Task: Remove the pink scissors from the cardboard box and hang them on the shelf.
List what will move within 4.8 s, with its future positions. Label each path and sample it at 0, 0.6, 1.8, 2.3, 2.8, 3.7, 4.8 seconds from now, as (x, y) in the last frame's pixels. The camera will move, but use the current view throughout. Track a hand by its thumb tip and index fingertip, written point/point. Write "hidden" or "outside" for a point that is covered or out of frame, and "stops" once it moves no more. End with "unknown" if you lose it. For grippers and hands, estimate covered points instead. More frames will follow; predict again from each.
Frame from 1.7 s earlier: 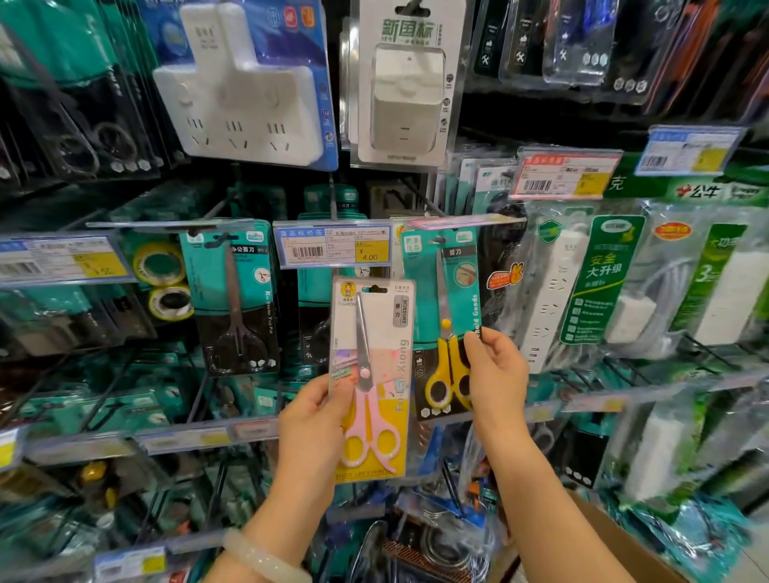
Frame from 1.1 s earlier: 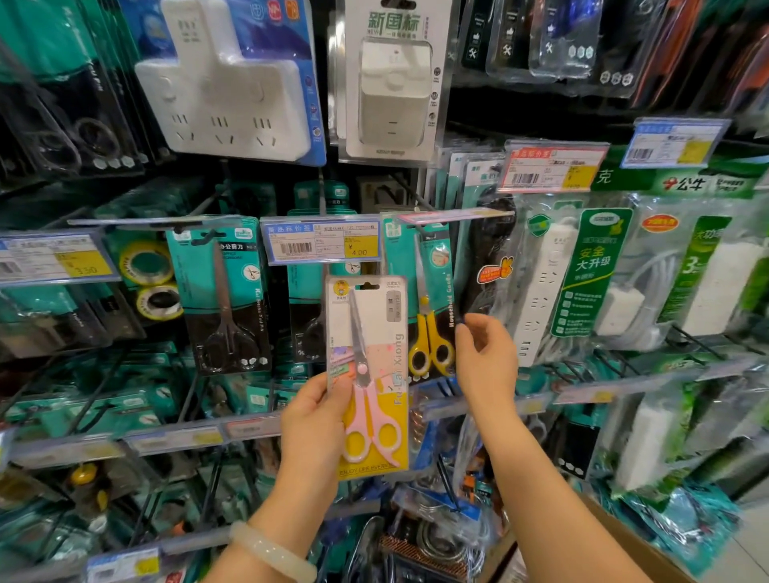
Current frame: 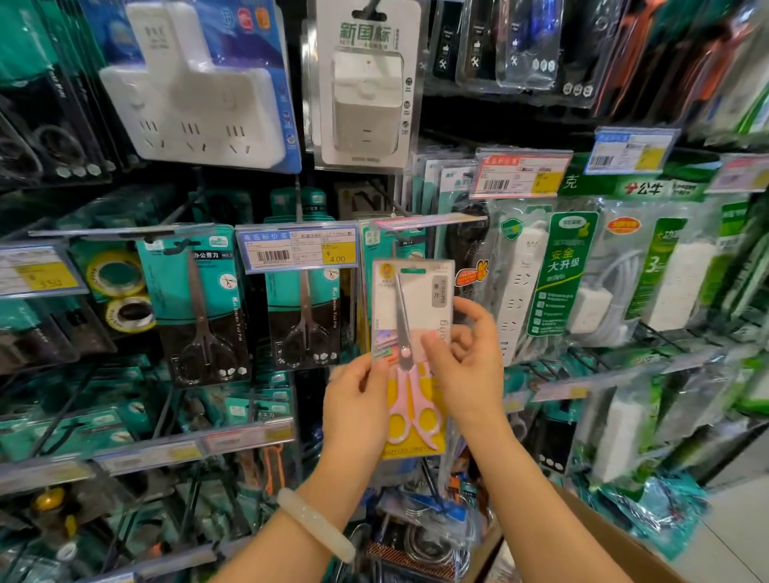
pink scissors in white and yellow pack: (410, 358) (414, 332) (391, 286) (390, 293) stops
pink scissors in white and yellow pack: hidden hidden hidden outside outside outside (461, 529)
left hand: (380, 354)/(402, 358) (385, 328)/(392, 324) (363, 297)/(363, 294) (404, 391)/(394, 353) (510, 563)/(513, 531) outside (450, 530)/(457, 530)
right hand: (423, 332)/(446, 297) (428, 297)/(446, 263) (406, 273)/(417, 272) (433, 376)/(448, 357) outside outside outside

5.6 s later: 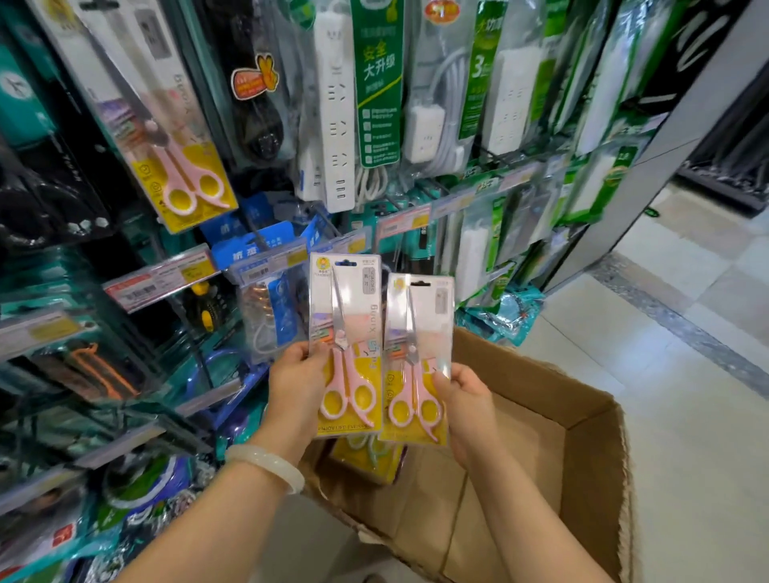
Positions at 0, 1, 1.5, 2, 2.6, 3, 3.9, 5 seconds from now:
pink scissors in white and yellow pack: (346, 344) (88, 210) (54, 202) (123, 215) (165, 149) (169, 151) (129, 117) hidden
pink scissors in white and yellow pack: (417, 359) (194, 159) (182, 143) (135, 56) hidden hidden hidden hidden
mint green scissors in white and yellow pack: (367, 454) (367, 454) (367, 454) (367, 454) (367, 454) (367, 454) (367, 454) (403, 391)
left hand: (325, 339)/(333, 345) (45, 212)/(65, 227) (14, 208)/(37, 221) (88, 219)/(113, 231) (122, 156)/(148, 152) (127, 155)/(118, 157) (214, 195)/(153, 149) (391, 408)/(401, 391)
right hand: (428, 374)/(427, 372) (222, 179)/(208, 173) (211, 159)/(195, 159) (218, 156)/(233, 153) (201, 132)/(188, 87) (205, 133)/(190, 90) (281, 207)/(296, 180) (391, 424)/(406, 412)

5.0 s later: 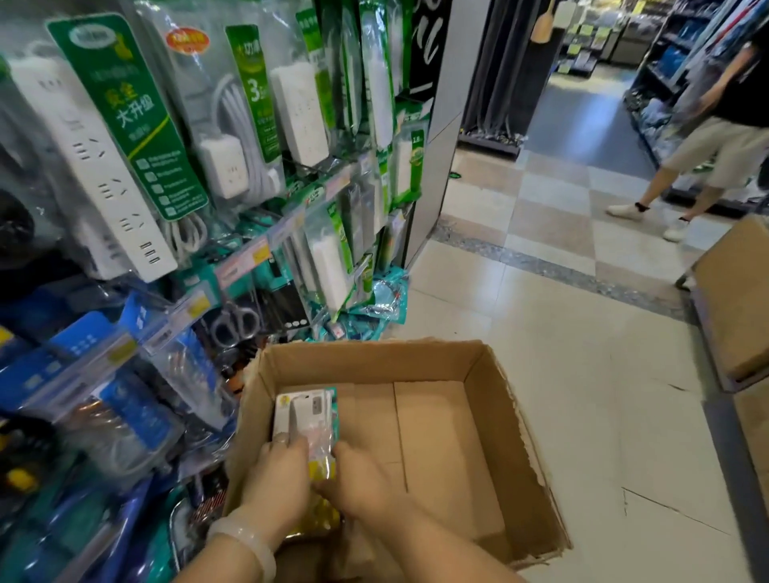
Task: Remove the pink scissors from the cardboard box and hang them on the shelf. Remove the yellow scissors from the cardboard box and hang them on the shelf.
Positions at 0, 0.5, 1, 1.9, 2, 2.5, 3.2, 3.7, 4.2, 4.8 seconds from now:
mint green scissors in white and yellow pack: (305, 445) (303, 452) (309, 462) (215, 453) (209, 458) (194, 468) outside outside outside outside
pink scissors in white and yellow pack: hidden hidden hidden (309, 464) (306, 465) (299, 457) outside outside outside outside
left hand: (306, 457)/(310, 433) (304, 469)/(300, 445) (297, 456)/(283, 445) (191, 461)/(201, 463) (181, 469)/(194, 471) (163, 480)/(181, 484) outside outside outside outside
right hand: (312, 475)/(323, 451) (310, 467)/(321, 469) (323, 486)/(337, 476) (317, 467)/(341, 447) (315, 473)/(336, 456) (314, 456)/(318, 453) outside outside outside outside

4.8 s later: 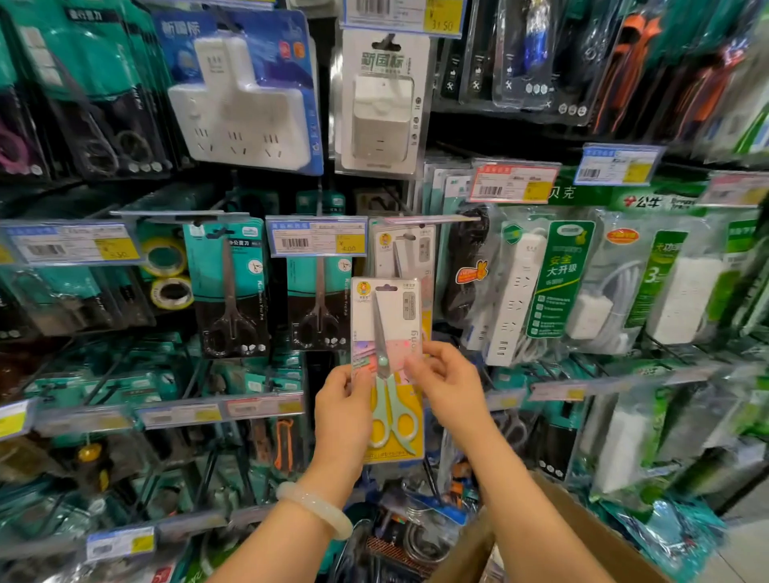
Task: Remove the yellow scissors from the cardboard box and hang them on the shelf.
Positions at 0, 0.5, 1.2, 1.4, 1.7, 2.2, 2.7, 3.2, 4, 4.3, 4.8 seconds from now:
mint green scissors in white and yellow pack: (387, 368) (417, 311) (417, 302) (413, 295) (398, 289) (400, 297) stops
pink scissors in white and yellow pack: outside outside outside outside outside outside outside outside (546, 556) (517, 533) (504, 526)
yellow scissors in teal pack: hidden hidden hidden hidden hidden hidden hidden hidden outside outside (518, 576)
left hand: (365, 367)/(375, 375) (389, 313)/(389, 309) (394, 309)/(393, 315) (383, 298)/(387, 310) (363, 304)/(352, 299) (462, 484)/(462, 459) outside outside (505, 541)/(510, 549) (482, 522)/(480, 529) (467, 524)/(467, 527)
right hand: (407, 357)/(407, 350) (433, 308)/(439, 285) (434, 298)/(439, 281) (431, 295)/(439, 290) (418, 296)/(426, 299) (473, 450)/(476, 447) outside outside outside outside outside

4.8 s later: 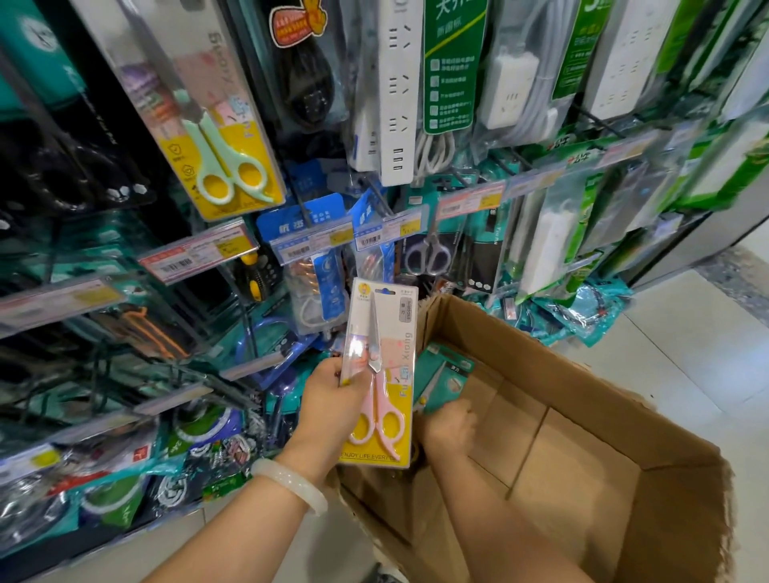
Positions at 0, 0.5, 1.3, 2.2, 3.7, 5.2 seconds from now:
pink scissors in white and yellow pack: (379, 371) (360, 371) (107, 352) (55, 235) (71, 228) (186, 87)
yellow scissors in teal pack: (437, 387) (436, 398) (271, 336) (220, 150) (239, 136) (371, 181)
left hand: (366, 366)/(365, 370) (349, 366)/(346, 366) (99, 356)/(82, 355) (45, 248)/(31, 239) (63, 241)/(56, 237) (182, 116)/(187, 122)
right hand: (418, 410)/(452, 409) (445, 405)/(446, 403) (296, 332)/(268, 321) (241, 123)/(212, 107) (255, 130)/(243, 100) (392, 174)/(380, 146)

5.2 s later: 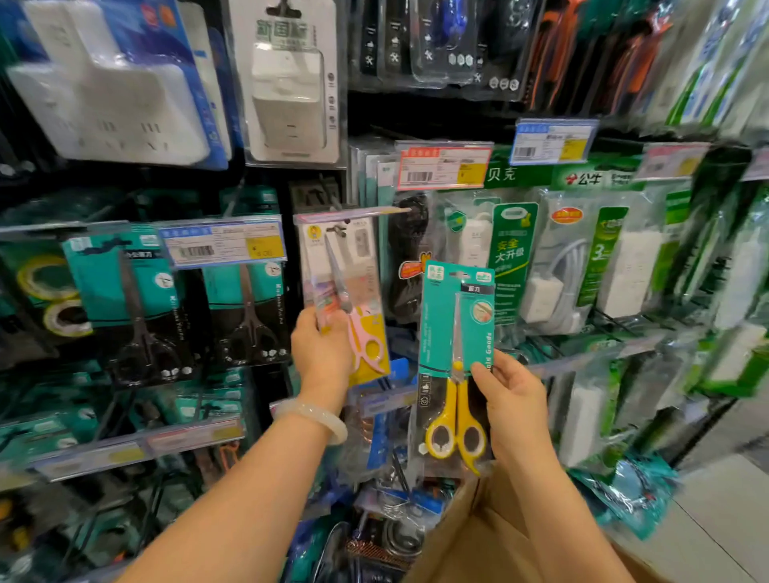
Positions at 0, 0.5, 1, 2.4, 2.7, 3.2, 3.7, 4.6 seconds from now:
yellow scissors in teal pack: (455, 367) (465, 380) (415, 376) (416, 393) (432, 414) (379, 392) (359, 313) (359, 294)
left hand: (335, 313)/(335, 316) (400, 349)/(389, 342) (419, 394)/(425, 390) (424, 400)/(433, 404) (428, 429)/(437, 429) (346, 383)/(341, 390) (328, 313)/(323, 314) (334, 298)/(328, 291)
right hand: (473, 365)/(466, 346) (483, 379)/(477, 359) (453, 439)/(443, 428) (456, 495)/(459, 493) (486, 425)/(467, 420) (410, 389)/(396, 391) (384, 313)/(376, 314) (388, 290)/(383, 291)

